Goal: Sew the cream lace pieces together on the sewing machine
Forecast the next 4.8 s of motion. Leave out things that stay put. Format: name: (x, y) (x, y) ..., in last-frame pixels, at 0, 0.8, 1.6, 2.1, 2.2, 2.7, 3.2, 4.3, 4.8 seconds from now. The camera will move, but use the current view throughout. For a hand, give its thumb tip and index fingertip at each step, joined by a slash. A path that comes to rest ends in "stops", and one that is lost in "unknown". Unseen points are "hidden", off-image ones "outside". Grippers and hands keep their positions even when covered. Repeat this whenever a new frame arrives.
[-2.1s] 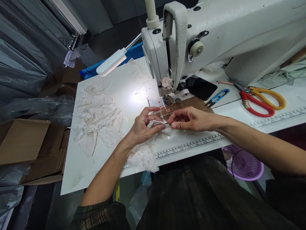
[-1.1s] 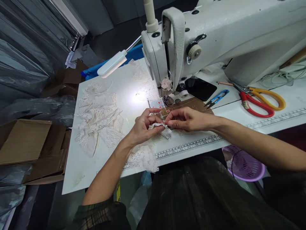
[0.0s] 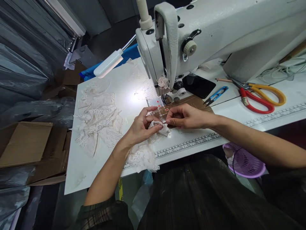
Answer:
cream lace piece: (161, 128) (152, 117) (155, 121) (154, 122) (155, 121) (152, 118) (151, 117) (154, 126) (156, 127)
left hand: (164, 128)/(158, 110) (154, 117)/(150, 108) (156, 122)/(153, 113) (156, 123)/(154, 113) (157, 123)/(155, 114) (147, 118)/(151, 122) (146, 117)/(151, 121) (160, 123)/(156, 120) (162, 122)/(159, 122)
right hand: (165, 125)/(168, 126) (181, 126)/(183, 126) (161, 121)/(166, 121) (162, 119)/(165, 121) (161, 117)/(166, 119) (162, 114)/(164, 116) (160, 120)/(161, 115) (166, 121)/(161, 121) (165, 120)/(165, 120)

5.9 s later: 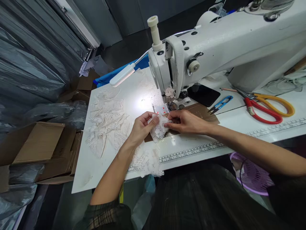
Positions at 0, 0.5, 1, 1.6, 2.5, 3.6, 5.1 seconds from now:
cream lace piece: (160, 127) (160, 126) (160, 126) (161, 128) (162, 126) (160, 127) (168, 129)
left hand: (161, 119)/(159, 119) (156, 115)/(153, 118) (156, 116)/(153, 115) unknown
right hand: (164, 127)/(169, 128) (163, 125)/(166, 128) (168, 130)/(170, 130) (168, 126)/(170, 126) (168, 119)/(174, 118) (166, 127)/(165, 121) (166, 117)/(171, 119)

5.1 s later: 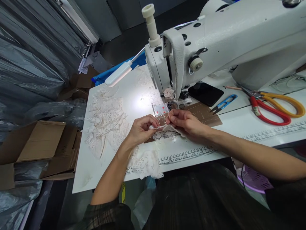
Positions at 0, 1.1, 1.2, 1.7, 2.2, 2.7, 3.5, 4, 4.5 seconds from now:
cream lace piece: (167, 131) (164, 130) (165, 131) (165, 131) (153, 128) (170, 154) (162, 127) stops
left hand: (160, 127)/(156, 127) (163, 134)/(165, 127) (167, 139)/(164, 133) (164, 134)/(162, 134) (143, 122)/(143, 124) (172, 164)/(176, 153) (163, 113)/(159, 111) (171, 139)/(170, 136) (170, 140)/(171, 140)
right hand: (165, 118)/(171, 120) (180, 121)/(180, 123) (177, 118)/(178, 120) (174, 110)/(178, 115) (176, 115)/(180, 116) (201, 126)/(202, 130) (187, 148)/(175, 129) (226, 184)/(223, 186) (175, 142)/(174, 137)

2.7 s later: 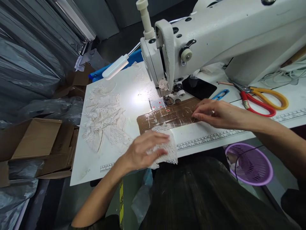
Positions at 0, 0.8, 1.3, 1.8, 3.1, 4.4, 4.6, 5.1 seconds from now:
cream lace piece: (164, 143) (159, 121) (160, 119) (159, 120) (158, 122) (159, 121) (159, 120) (158, 118)
left hand: (167, 153)/(170, 142) (159, 107)/(155, 106) (166, 132)/(165, 128) (165, 132)/(166, 132) (150, 113)/(151, 113) (167, 128)/(166, 127) (164, 129)/(165, 128) (161, 128)/(166, 127)
right hand: (194, 118)/(195, 122) (181, 140)/(170, 122) (215, 168)/(212, 171) (170, 134)/(170, 130) (172, 132)/(172, 131) unknown

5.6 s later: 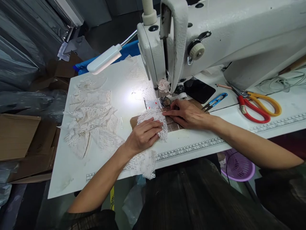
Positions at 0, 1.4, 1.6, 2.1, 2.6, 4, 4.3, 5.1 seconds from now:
left hand: (159, 133)/(164, 132) (162, 137)/(164, 133) (167, 141)/(164, 130) (147, 115)/(146, 117) (147, 112)/(145, 117) (159, 117)/(162, 107) stops
right hand: (171, 118)/(162, 116) (172, 124)/(163, 122) (172, 124)/(163, 123) (173, 124)/(163, 123) (173, 124)/(163, 123) (170, 121)/(162, 117) stops

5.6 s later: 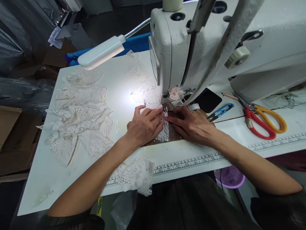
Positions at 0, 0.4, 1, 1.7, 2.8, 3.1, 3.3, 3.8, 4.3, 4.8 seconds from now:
cream lace piece: (162, 127) (161, 123) (158, 120) (160, 118) (161, 121) (161, 121) (161, 120) (161, 116) stops
left hand: (162, 122)/(166, 118) (163, 118)/(165, 111) (156, 110)/(155, 105) (164, 134)/(164, 133) (163, 125)/(162, 126) (164, 127)/(164, 126) (166, 131)/(167, 131) stops
right hand: (174, 126)/(166, 119) (173, 122)/(167, 114) (175, 128)/(171, 113) (189, 148)/(185, 143) (174, 125)/(170, 122) (176, 133)/(165, 129) (179, 138)/(165, 134) (177, 120)/(166, 114) stops

